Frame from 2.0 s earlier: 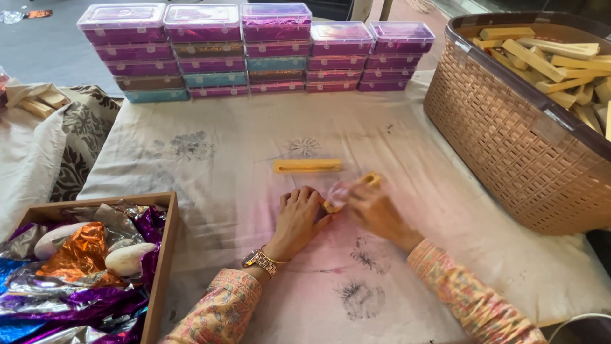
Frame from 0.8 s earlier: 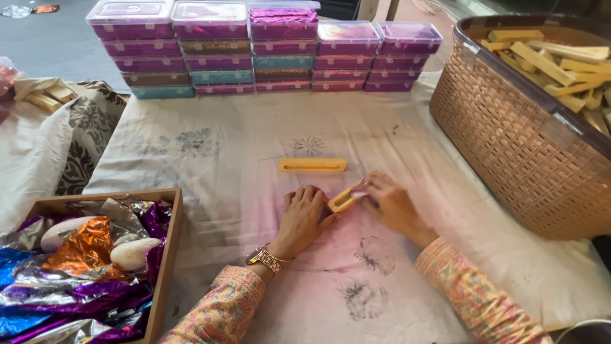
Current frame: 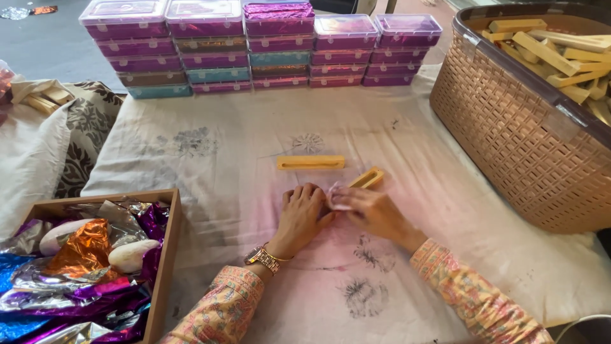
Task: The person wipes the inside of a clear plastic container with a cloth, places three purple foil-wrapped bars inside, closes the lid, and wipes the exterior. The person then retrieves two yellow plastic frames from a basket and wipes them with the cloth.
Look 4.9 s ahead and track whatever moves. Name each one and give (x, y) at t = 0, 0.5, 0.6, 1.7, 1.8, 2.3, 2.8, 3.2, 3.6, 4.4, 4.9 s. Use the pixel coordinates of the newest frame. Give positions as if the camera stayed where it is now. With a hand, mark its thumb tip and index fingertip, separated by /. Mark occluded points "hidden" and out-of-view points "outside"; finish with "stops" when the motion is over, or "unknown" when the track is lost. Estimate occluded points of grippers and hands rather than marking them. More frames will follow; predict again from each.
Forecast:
small pink-stained white cloth: (338, 197) (336, 202) (343, 195) (349, 183) (335, 192) (345, 186) (368, 176) (365, 175) (352, 189) (343, 191) (347, 190)
left hand: (333, 215)/(324, 197) (332, 215)/(324, 196) (335, 214)/(324, 197) (323, 206)/(323, 193) (322, 206)/(323, 194) (326, 207)/(327, 192) (329, 206)/(330, 191) (326, 204)/(328, 192) (333, 208)/(334, 193) stops
right hand: (348, 208)/(334, 200) (348, 215)/(332, 205) (356, 207)/(340, 199) (361, 198)/(346, 188) (348, 207)/(333, 197) (357, 201)/(343, 191) (372, 189)/(362, 179) (369, 187)/(361, 177) (358, 201)/(348, 195) (353, 205)/(340, 195) (355, 207)/(341, 196)

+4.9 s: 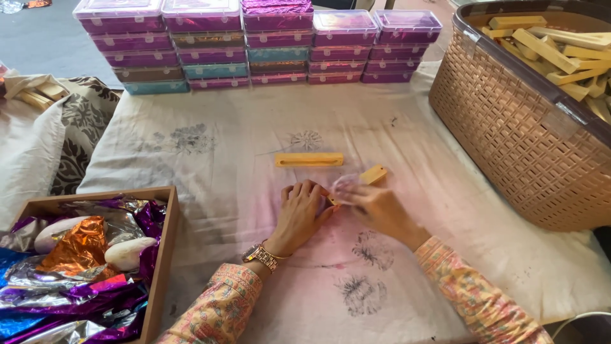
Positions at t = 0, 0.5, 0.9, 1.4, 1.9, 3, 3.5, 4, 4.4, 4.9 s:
yellow slotted plastic frame: (358, 185) (355, 185) (354, 184) (354, 185) (351, 185) (350, 181) (352, 183) (352, 183) (376, 169) (405, 164)
small pink-stained white cloth: (345, 187) (366, 174) (363, 173) (341, 191) (353, 179) (355, 180) (342, 186) (346, 184) (377, 167) (394, 166)
right hand: (353, 204)/(339, 193) (368, 189)/(359, 178) (364, 189)/(355, 179) (349, 205)/(333, 193) (361, 192)/(346, 182) (362, 193)/(347, 186) (353, 200)/(335, 191) (349, 201)/(340, 190) (376, 180)/(372, 171) (392, 173)/(388, 164)

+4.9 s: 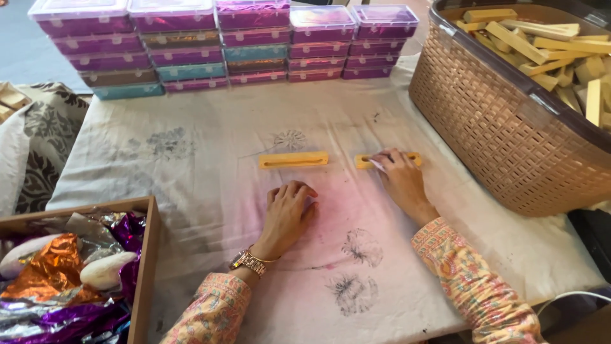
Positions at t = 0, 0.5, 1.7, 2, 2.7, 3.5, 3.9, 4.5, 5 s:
yellow slotted plastic frame: (294, 160) (299, 161) (329, 191) stops
small pink-stained white cloth: (378, 163) (346, 186) (353, 168) (312, 203) (327, 190) (346, 173) (333, 187) (336, 188) (334, 192)
left hand: (315, 206)/(313, 196) (273, 188)/(272, 160) (307, 212)/(305, 196) (308, 213)/(302, 183) (312, 214)/(302, 184) (313, 215)/(299, 180) (314, 215)/(301, 181) stops
right hand: (376, 170)/(372, 161) (348, 198)/(341, 189) (356, 178)/(352, 159) (322, 218)/(309, 208) (336, 205)/(319, 197) (353, 187)/(337, 176) (342, 199)/(324, 191) (345, 196)/(331, 186) (341, 201)/(324, 185)

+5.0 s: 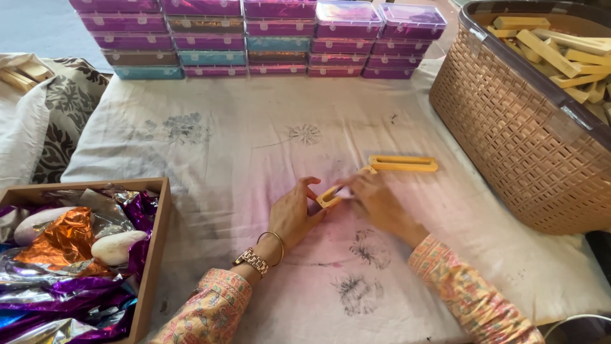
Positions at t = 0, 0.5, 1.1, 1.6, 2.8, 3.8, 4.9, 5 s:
small pink-stained white cloth: (347, 190) (323, 199) (335, 188) (335, 195) (346, 192) (347, 185) (362, 173) (343, 189)
left hand: (325, 210)/(315, 181) (322, 213)/(315, 182) (323, 211)/(315, 183) (324, 210)/(316, 184) (326, 211)/(317, 185) (327, 212)/(324, 195) (325, 211)/(324, 189) (325, 211)/(323, 188)
right hand: (353, 199)/(337, 182) (340, 212)/(320, 200) (348, 202)/(328, 192) (348, 206)/(331, 195) (352, 201)/(341, 191) (356, 196)/(344, 185) (367, 184)/(358, 172) (352, 199)/(340, 188)

